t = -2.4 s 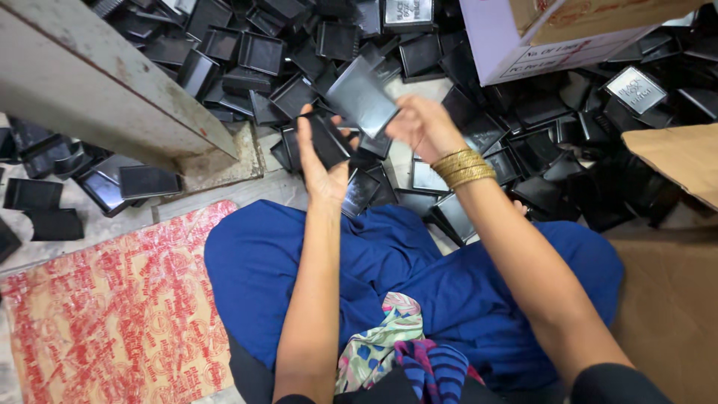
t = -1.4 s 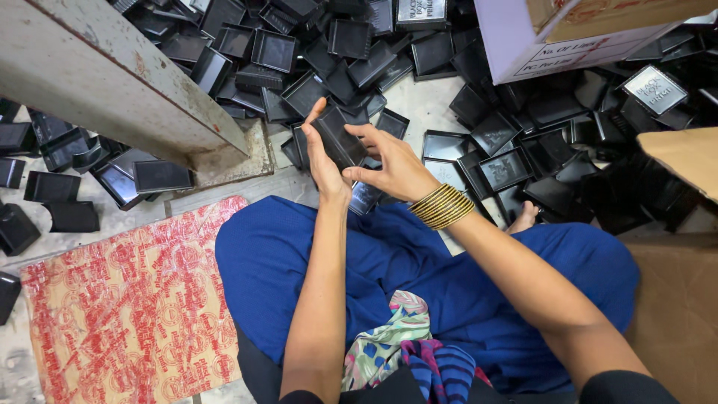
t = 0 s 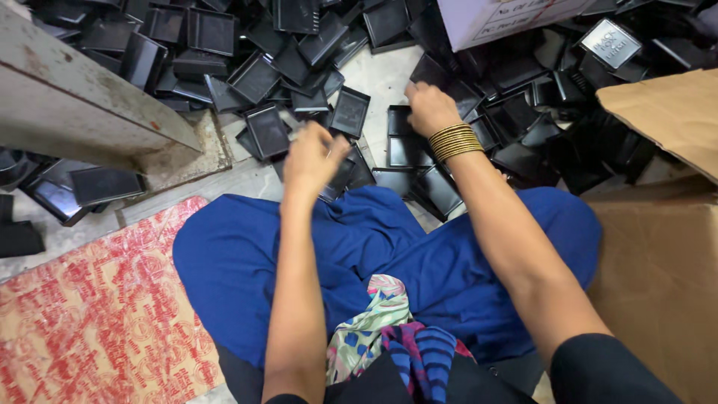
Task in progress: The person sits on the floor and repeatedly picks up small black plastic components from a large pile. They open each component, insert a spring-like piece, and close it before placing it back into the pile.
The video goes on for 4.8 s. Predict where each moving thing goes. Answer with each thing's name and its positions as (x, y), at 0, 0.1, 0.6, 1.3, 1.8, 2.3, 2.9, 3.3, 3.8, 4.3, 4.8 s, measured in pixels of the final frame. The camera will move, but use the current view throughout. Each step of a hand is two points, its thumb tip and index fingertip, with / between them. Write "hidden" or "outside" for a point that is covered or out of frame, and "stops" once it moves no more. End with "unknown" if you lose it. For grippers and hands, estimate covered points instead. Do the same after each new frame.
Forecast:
black plastic case half: hidden (294, 157) (293, 126) (326, 111) (323, 124) (309, 159) hidden hidden hidden hidden hidden
black ribbed plastic case half: (403, 120) (403, 120) (364, 116) (334, 106) (331, 117) (314, 152) hidden hidden hidden hidden hidden
black plastic case half: hidden hidden hidden hidden hidden hidden (322, 136) (305, 111) (270, 120) (277, 124) (302, 127)
black ribbed plastic case half: hidden hidden hidden hidden hidden hidden (356, 171) (335, 131) (326, 132) (351, 135) (315, 116)
left hand: (339, 149)/(321, 139) (347, 174)/(326, 148) (338, 155)/(299, 126) (313, 101)/(318, 83) (299, 109)/(313, 83) (239, 121)/(286, 139) (232, 120)/(266, 107) (294, 111)/(273, 99) (241, 117)/(248, 104) (241, 115)/(252, 91) (271, 109)/(290, 86)
right hand: (409, 113)/(407, 97) (409, 115)/(407, 103) (384, 136)/(386, 111) (351, 134)/(348, 90) (337, 148)/(338, 96) (325, 178)/(320, 152) (422, 74)/(416, 57) (365, 145)/(366, 135) (338, 160)/(338, 142) (362, 150)/(362, 117) (321, 140)/(326, 80)

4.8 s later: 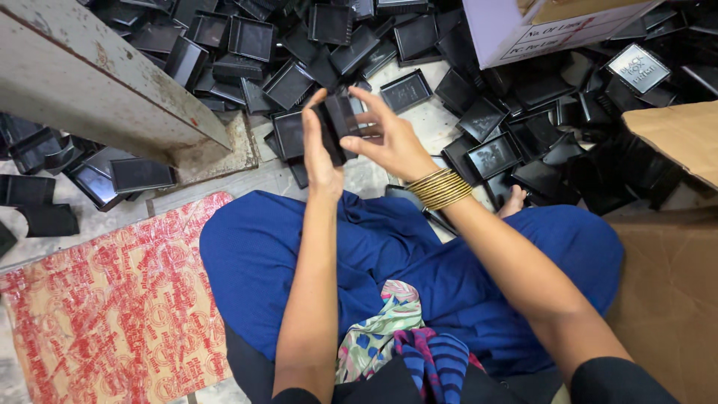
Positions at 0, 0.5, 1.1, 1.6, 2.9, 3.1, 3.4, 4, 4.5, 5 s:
black plastic case half: (329, 132) (336, 130) (322, 162) hidden hidden hidden hidden hidden hidden hidden
black ribbed plastic case half: (346, 121) (344, 124) (326, 154) hidden hidden hidden hidden hidden hidden hidden
black slotted plastic case half: (405, 92) (405, 92) (405, 92) (405, 92) (346, 114) (328, 116) (315, 121) (313, 123) (316, 127) (321, 127)
glossy black plastic case half: (353, 119) (353, 119) (353, 119) (353, 119) hidden hidden (363, 122) (366, 94) (328, 121) (330, 121)
left hand: (302, 113)/(321, 92) (301, 119)/(320, 93) (257, 116)/(300, 144) (332, 128)/(327, 136) (314, 110)/(322, 88) (333, 109)/(332, 88) (268, 116)/(320, 85) (275, 114)/(314, 93) (290, 114)/(325, 106) (289, 118)/(321, 104)
right hand: (348, 145)/(357, 89) (344, 155)/(351, 98) (344, 177)/(350, 155) (415, 95)/(410, 85) (355, 136)/(345, 115) (361, 115)/(348, 107) (355, 144)/(363, 117) (367, 131)/(377, 93) (335, 158)/(333, 101) (334, 161)/(334, 101)

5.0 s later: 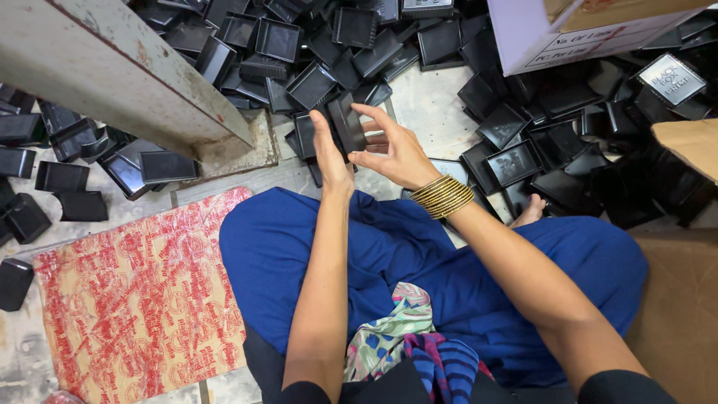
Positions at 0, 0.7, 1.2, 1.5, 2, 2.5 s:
black slotted plastic case half: (341, 128) (340, 137) (341, 159) (396, 113) hidden hidden
glossy black plastic case half: (350, 122) (346, 131) (345, 152) (400, 107) hidden hidden
shiny black plastic case half: (450, 171) (450, 171) (450, 171) (450, 171) (450, 171) (455, 121)
left hand: (310, 117)/(342, 105) (296, 119)/(324, 108) (290, 121)/(314, 143) (292, 118)/(328, 112) (365, 142)/(340, 145) (394, 179)/(386, 150)
right hand: (352, 161)/(356, 102) (356, 157)/(359, 121) (353, 179)/(355, 153) (423, 126)/(419, 118) (457, 210)/(450, 209) (435, 184)/(421, 146)

